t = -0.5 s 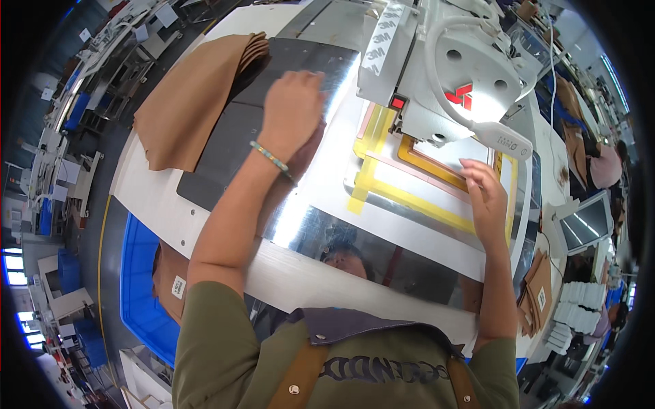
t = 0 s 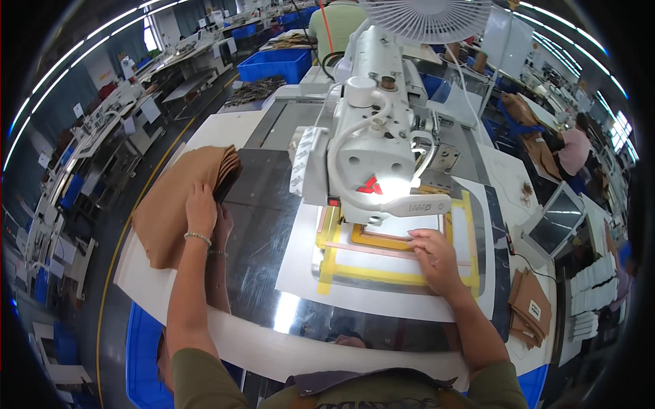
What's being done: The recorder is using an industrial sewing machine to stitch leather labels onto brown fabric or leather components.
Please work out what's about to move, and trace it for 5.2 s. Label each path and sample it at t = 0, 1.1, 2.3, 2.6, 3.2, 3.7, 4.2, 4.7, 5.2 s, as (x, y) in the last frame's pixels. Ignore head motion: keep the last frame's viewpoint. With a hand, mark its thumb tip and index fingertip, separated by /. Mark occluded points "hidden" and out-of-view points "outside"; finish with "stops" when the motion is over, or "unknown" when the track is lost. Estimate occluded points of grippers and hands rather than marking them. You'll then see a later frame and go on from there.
brown fabric panel: (178, 202) (262, 229) (316, 228) (396, 223) (417, 221) (405, 220) stops
left hand: (212, 197)/(207, 186) (233, 281)/(235, 271) (223, 256)/(234, 243) (295, 237)/(310, 226) (327, 250)/(339, 230) (326, 253)/(335, 227) (322, 255)/(331, 229) stops
right hand: (421, 249)/(416, 244) (332, 257)/(325, 247) (386, 267)/(386, 265) (455, 268)/(452, 262) (460, 278)/(471, 254) stops

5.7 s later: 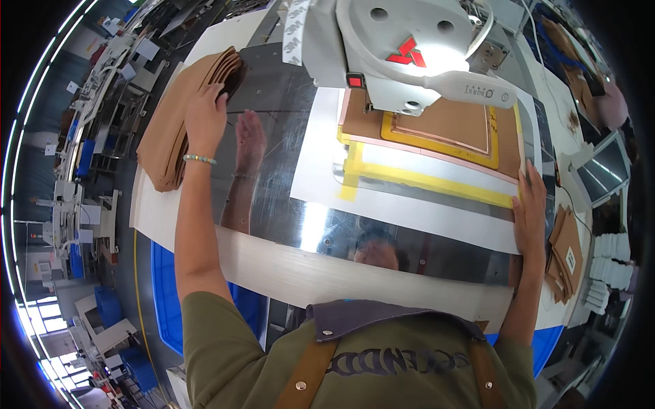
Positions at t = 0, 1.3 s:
left hand: (222, 96)/(220, 88) (210, 129)/(208, 125)
right hand: (517, 196)/(522, 171) (576, 210)/(581, 198)

